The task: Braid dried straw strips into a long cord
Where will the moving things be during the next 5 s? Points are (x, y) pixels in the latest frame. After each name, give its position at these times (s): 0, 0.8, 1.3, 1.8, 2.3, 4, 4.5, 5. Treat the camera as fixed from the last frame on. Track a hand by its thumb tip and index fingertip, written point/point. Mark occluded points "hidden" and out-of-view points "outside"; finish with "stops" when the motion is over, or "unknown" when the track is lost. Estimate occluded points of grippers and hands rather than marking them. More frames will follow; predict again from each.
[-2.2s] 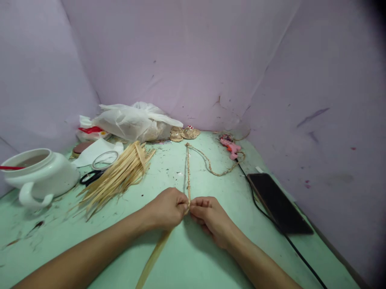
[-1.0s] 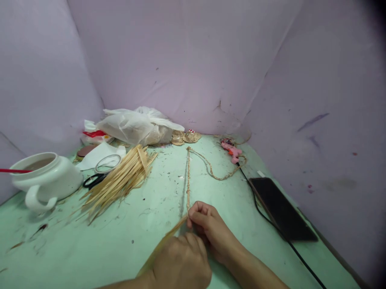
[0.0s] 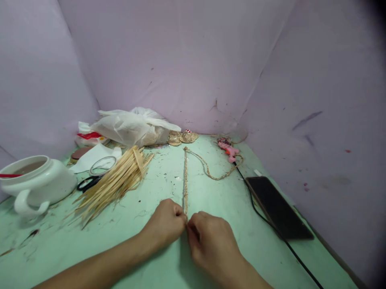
braided straw cord: (186, 192) (186, 190) (184, 192) (183, 193) (183, 191) (186, 181) (198, 174) (161, 158)
left hand: (181, 222)/(178, 227) (186, 220)/(182, 227) (174, 225)/(172, 233) unknown
right hand: (191, 229)/(189, 233) (186, 217)/(185, 226) (185, 219)/(187, 227) (184, 219)/(186, 224) (184, 218)/(185, 226) (178, 140)/(182, 145) (193, 135)/(194, 140) (182, 151)/(182, 147)

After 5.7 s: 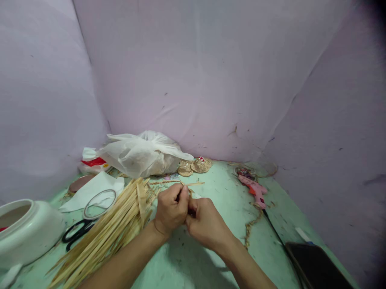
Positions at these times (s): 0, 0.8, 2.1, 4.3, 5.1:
braided straw cord: (189, 193) (189, 192) (204, 205) (187, 176) (189, 181)
left hand: (186, 187)/(182, 201) (180, 185)/(182, 195) (188, 190)/(188, 200) (147, 166)/(138, 171) (167, 177)/(169, 186)
right hand: (187, 216)/(186, 223) (186, 200)/(186, 191) (204, 196)/(201, 191) unknown

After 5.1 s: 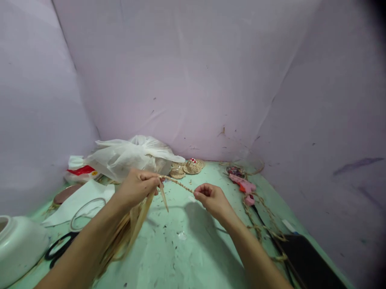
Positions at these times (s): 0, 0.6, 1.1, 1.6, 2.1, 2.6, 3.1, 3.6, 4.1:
braided straw cord: (180, 184) (194, 188) (186, 211) (180, 206) (179, 203) (176, 201) (182, 207) (190, 202) (192, 185)
left hand: (157, 181)/(159, 190) (189, 224)/(196, 218) (171, 202)/(172, 211) (176, 200)/(181, 204) (178, 198)/(180, 200) (174, 197)/(176, 198) (178, 206)/(183, 210) (185, 211)/(186, 217) (190, 188)/(189, 190)
right hand: (194, 194)/(196, 194) (190, 195)/(193, 193) (188, 208)/(187, 204) (180, 214)/(184, 217) (180, 208)/(181, 208) (182, 208)/(177, 207) (189, 210)/(188, 211) (194, 196)/(195, 191) (195, 179)/(198, 170)

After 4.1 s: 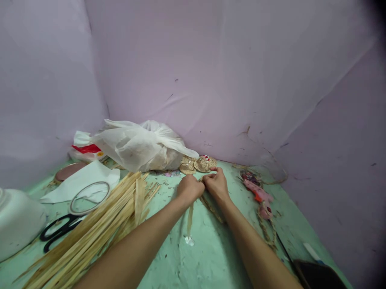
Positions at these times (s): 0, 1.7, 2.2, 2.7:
right hand: (207, 178)/(210, 169) (228, 199)/(221, 194) (212, 190)/(208, 193) (219, 194)/(212, 192)

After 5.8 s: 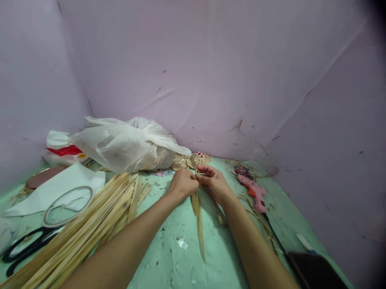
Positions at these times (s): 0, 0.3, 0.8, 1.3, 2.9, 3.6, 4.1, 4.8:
braided straw cord: (197, 177) (196, 177) (198, 176) (195, 183) stops
left hand: (196, 182)/(195, 188) (198, 182)/(196, 184) (196, 184)/(194, 184) (195, 190)/(193, 190) (192, 187)/(191, 186) stops
right hand: (197, 177)/(199, 168) (198, 176)/(203, 171) (200, 177)/(205, 172) (195, 179)/(196, 183) (199, 180)/(194, 177) (216, 191)/(212, 190) (194, 191)/(195, 186) (194, 188)/(194, 188)

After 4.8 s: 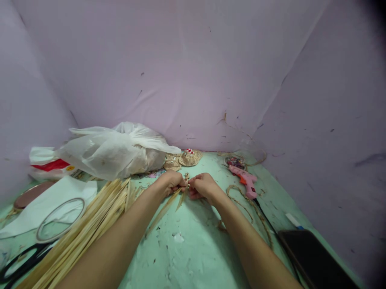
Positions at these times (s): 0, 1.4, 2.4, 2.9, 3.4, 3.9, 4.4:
right hand: (186, 185)/(187, 185) (190, 186)/(190, 186) (194, 186)/(192, 186) (189, 195)/(187, 193) (189, 184)/(187, 189) (194, 202)/(190, 204) (207, 179)/(203, 178)

